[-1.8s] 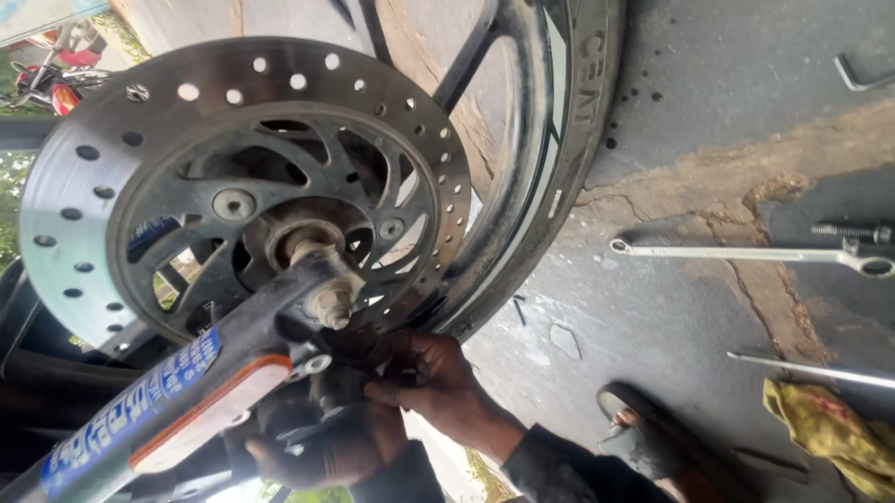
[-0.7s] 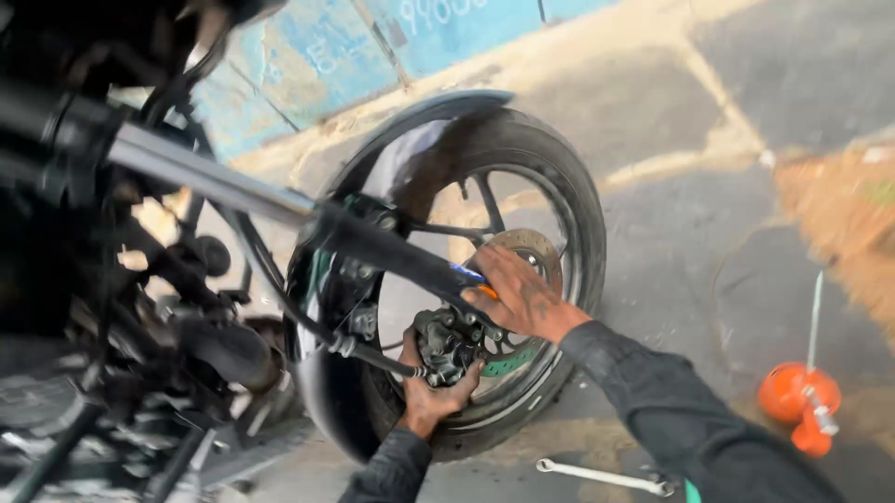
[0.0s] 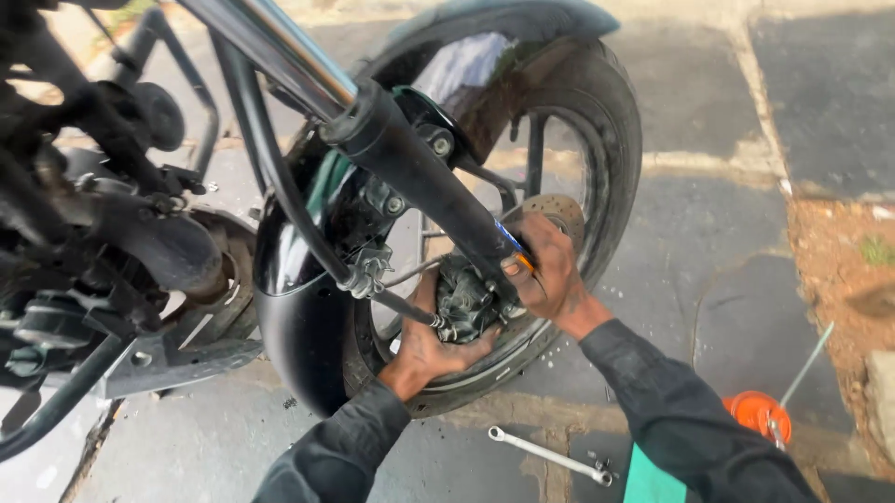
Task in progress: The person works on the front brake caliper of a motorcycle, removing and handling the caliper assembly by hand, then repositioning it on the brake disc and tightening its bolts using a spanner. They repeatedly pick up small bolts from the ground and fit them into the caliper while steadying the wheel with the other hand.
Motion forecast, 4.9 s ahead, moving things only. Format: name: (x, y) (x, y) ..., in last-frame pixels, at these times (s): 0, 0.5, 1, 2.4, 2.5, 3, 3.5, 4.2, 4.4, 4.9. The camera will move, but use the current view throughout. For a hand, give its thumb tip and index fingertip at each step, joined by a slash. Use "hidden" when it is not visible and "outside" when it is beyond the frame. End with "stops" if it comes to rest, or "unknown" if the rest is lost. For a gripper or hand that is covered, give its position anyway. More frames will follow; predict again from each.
black brake caliper: (466, 298) (451, 299) (424, 285) (434, 320) (435, 313) (438, 311) (441, 307) (434, 334) stops
left hand: (491, 333)/(452, 265) (483, 332)/(432, 271) (464, 320)/(410, 264) (482, 329)/(420, 278) (478, 323)/(421, 276) (482, 329)/(418, 275) (477, 328)/(420, 273) (365, 356)/(332, 326) (340, 263)/(317, 255) (373, 259)/(323, 238)
right hand: (502, 268)/(507, 242) (513, 249)/(514, 230) (517, 397)/(518, 385) (350, 309)/(358, 285) (334, 317)/(347, 288) (336, 305)/(339, 273) (345, 308)/(347, 273) (355, 299)/(354, 257) (357, 296)/(361, 267) (365, 292)/(374, 263)

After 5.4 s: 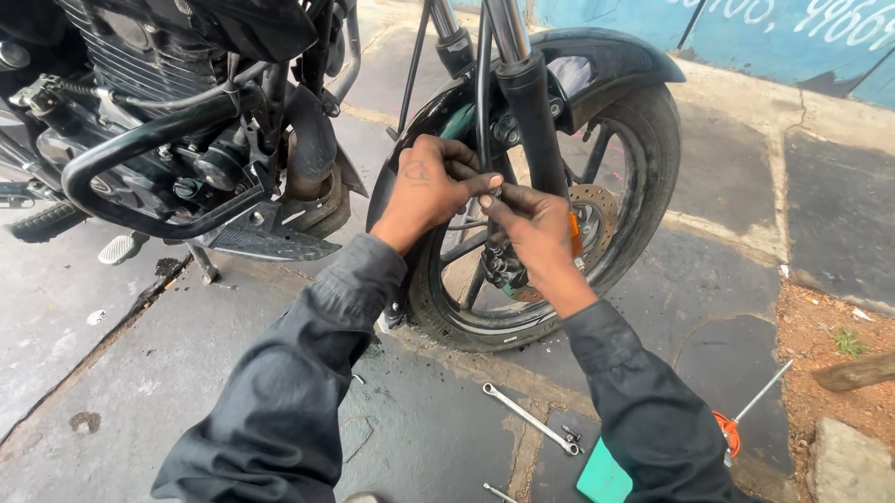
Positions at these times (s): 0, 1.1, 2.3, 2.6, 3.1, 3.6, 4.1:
black brake caliper: (503, 263) (522, 256) (523, 264) (520, 239) (492, 247) (493, 237) (514, 239)
left hand: (497, 182)/(473, 168) (494, 204)/(477, 194) (489, 222)/(483, 212) (494, 242)/(469, 219) (516, 288)/(492, 240) (523, 282)/(495, 228) (542, 286)/(513, 213)
right hand: (484, 201)/(484, 191) (501, 183)/(466, 143) (453, 193)/(442, 192) (545, 223)/(550, 205) (620, 389)/(619, 381) (596, 449)/(577, 429) (599, 448)/(593, 432)

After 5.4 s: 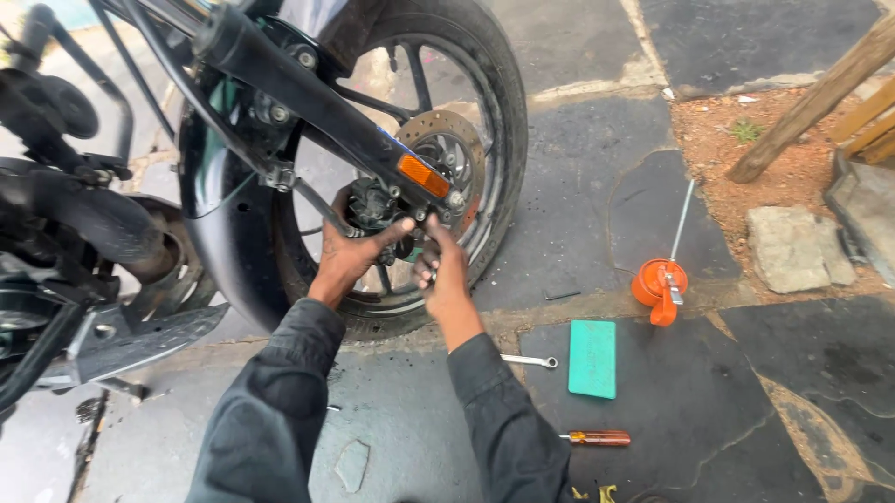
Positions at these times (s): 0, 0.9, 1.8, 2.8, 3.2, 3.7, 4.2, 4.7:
black brake caliper: (373, 205) (375, 205) (382, 188) (373, 202) (370, 205) (369, 206) (366, 205) (373, 189)
dark steel bolt: (424, 235) (415, 211) (429, 202) hidden hidden hidden hidden hidden
left hand: (410, 229)/(373, 188) (417, 227)/(372, 188) (419, 219)/(387, 175) (404, 231)/(376, 184) (406, 233)/(376, 188) (401, 234)/(371, 187) (400, 233)/(368, 185) (402, 224)/(368, 177)
right hand: (427, 224)/(426, 231) (421, 206)/(417, 218) (445, 205)/(445, 205) (397, 208)/(403, 196) (411, 203)/(417, 192) (400, 202)/(399, 188) (401, 202)/(403, 188) (420, 188)/(422, 204)

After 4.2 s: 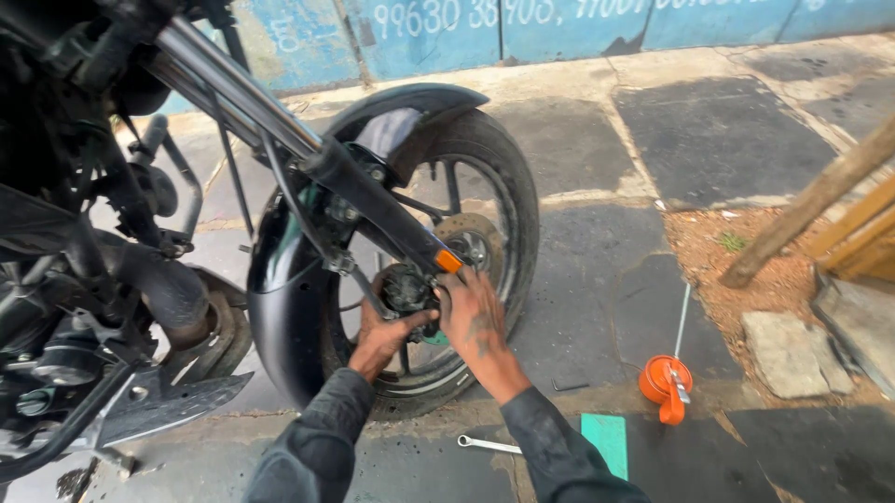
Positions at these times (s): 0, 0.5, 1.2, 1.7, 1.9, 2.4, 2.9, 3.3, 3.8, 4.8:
black brake caliper: (406, 291) (413, 277) (379, 290) (396, 283) stops
dark steel bolt: hidden hidden hidden hidden hidden hidden hidden (477, 316) (459, 298) (451, 290)
left hand: (436, 317)/(407, 273) (438, 309)/(408, 266) (395, 313)/(376, 282) (420, 303)/(388, 258) (428, 304)/(398, 256) (439, 305)/(394, 262) (428, 307)/(392, 264) (426, 302)/(388, 264) (433, 304)/(389, 268) (422, 305)/(400, 267)
right hand: (440, 291)/(442, 278) (454, 277)/(454, 291) (405, 286)/(419, 290) (433, 280)/(443, 278) (439, 277)/(452, 279) (436, 277)/(444, 290) (432, 276)/(440, 281) (471, 320)/(467, 305) (446, 301)/(448, 287) (468, 314)/(461, 296)

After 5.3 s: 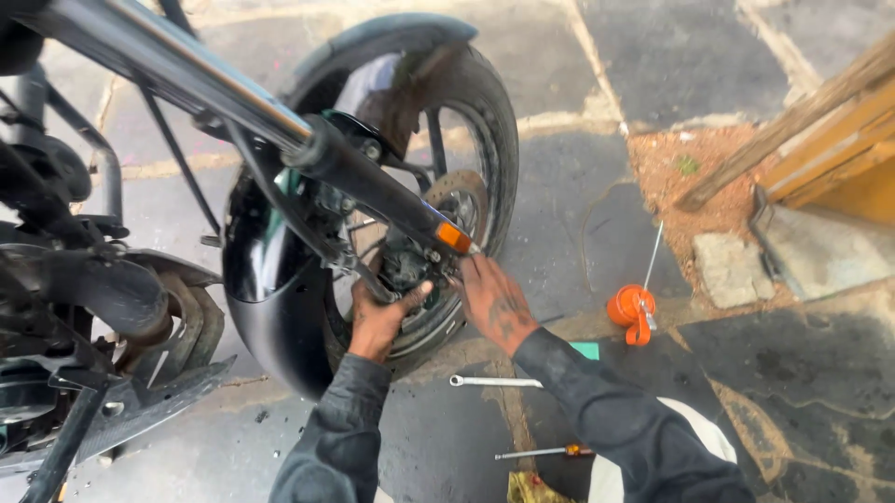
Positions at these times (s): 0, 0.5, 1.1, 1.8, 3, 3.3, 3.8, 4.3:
black brake caliper: (403, 267) (404, 263) (406, 265) (407, 255) (398, 264) (380, 277) stops
silver ring spanner: (499, 381) (499, 381) (499, 381) (499, 381) (499, 381) (453, 390) (504, 313) (481, 232)
left hand: (433, 288)/(401, 246) (431, 284)/(401, 242) (428, 284)/(406, 253) (431, 280)/(400, 245) (424, 287)/(377, 257) (414, 282)/(357, 258) (424, 280)/(332, 254) (432, 279)/(316, 258)
right hand: (456, 281)/(465, 273) (453, 271)/(463, 273) (451, 265)/(459, 271) (450, 252)/(459, 258) (454, 249)/(454, 277) (460, 394)/(457, 376) (527, 287)/(518, 285) (516, 184)/(518, 173)

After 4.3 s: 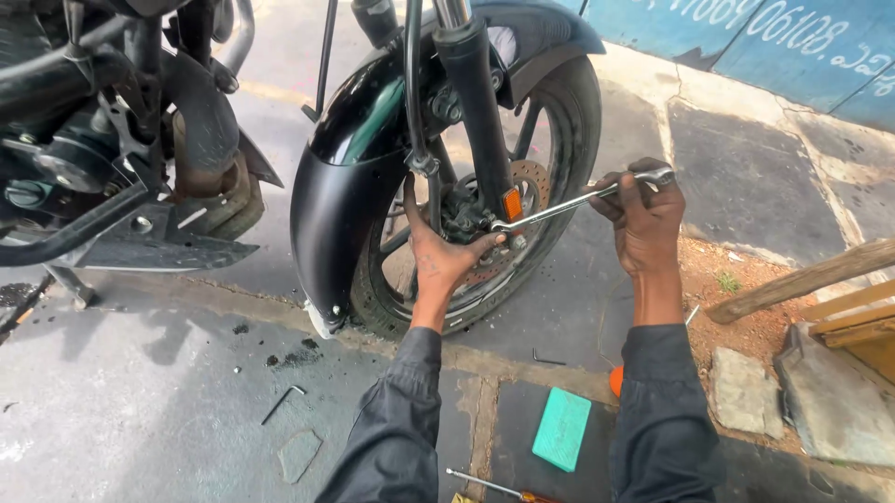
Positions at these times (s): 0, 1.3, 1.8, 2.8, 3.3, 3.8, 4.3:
silver ring spanner: (582, 200) (498, 283) (591, 176) (505, 287) (601, 187) (574, 142) (521, 265)
left hand: (504, 238)/(409, 175) (498, 228)/(424, 182) (505, 230)/(435, 185) stops
right hand: (625, 175)/(628, 168) (497, 255)/(494, 249) (536, 227)/(525, 208) (495, 264)/(501, 244) (549, 236)/(535, 214) (546, 202)/(529, 187) (514, 265)/(515, 275)

